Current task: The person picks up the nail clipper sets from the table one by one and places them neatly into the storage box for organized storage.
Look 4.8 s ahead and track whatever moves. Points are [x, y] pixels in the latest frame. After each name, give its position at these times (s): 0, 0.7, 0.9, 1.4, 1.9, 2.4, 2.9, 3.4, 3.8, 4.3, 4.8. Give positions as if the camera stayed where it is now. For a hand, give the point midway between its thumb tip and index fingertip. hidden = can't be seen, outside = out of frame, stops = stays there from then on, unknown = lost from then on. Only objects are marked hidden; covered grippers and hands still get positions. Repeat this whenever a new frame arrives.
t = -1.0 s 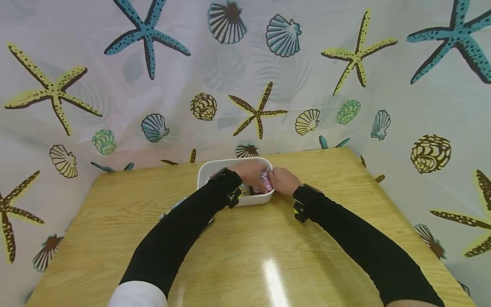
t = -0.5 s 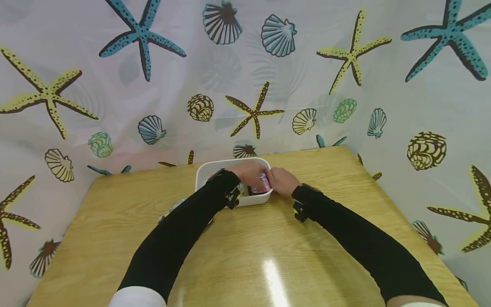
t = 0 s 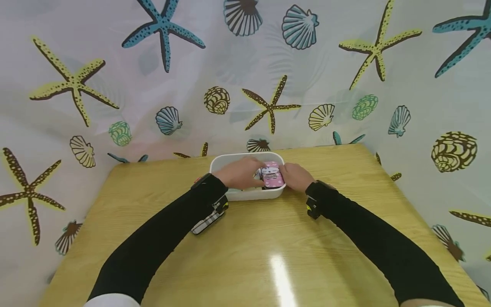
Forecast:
black and white plaid nail clipper case: [206, 221] [206, 221] [208, 217] [210, 219] [213, 224] [228, 209] [245, 174] [251, 174] stops
left hand: [265, 175] [218, 212] [214, 216] [217, 218] [221, 222] [236, 207] [251, 174] [254, 176] [257, 178] [259, 176] [254, 172]

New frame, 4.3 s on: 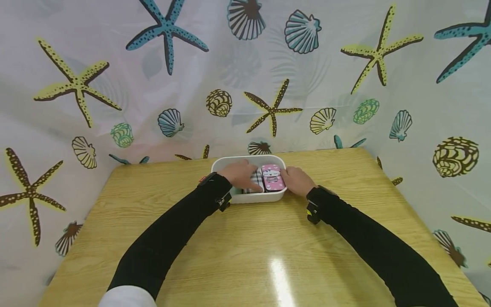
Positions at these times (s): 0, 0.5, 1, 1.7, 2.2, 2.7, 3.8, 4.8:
blue and yellow cartoon nail clipper case: [190, 201] [190, 201] [190, 201] [192, 205] [193, 205] [193, 211] [226, 178] [232, 181]
left hand: [261, 178] [255, 175] [217, 184] [198, 204] [200, 204] [202, 208] [233, 176] [239, 180]

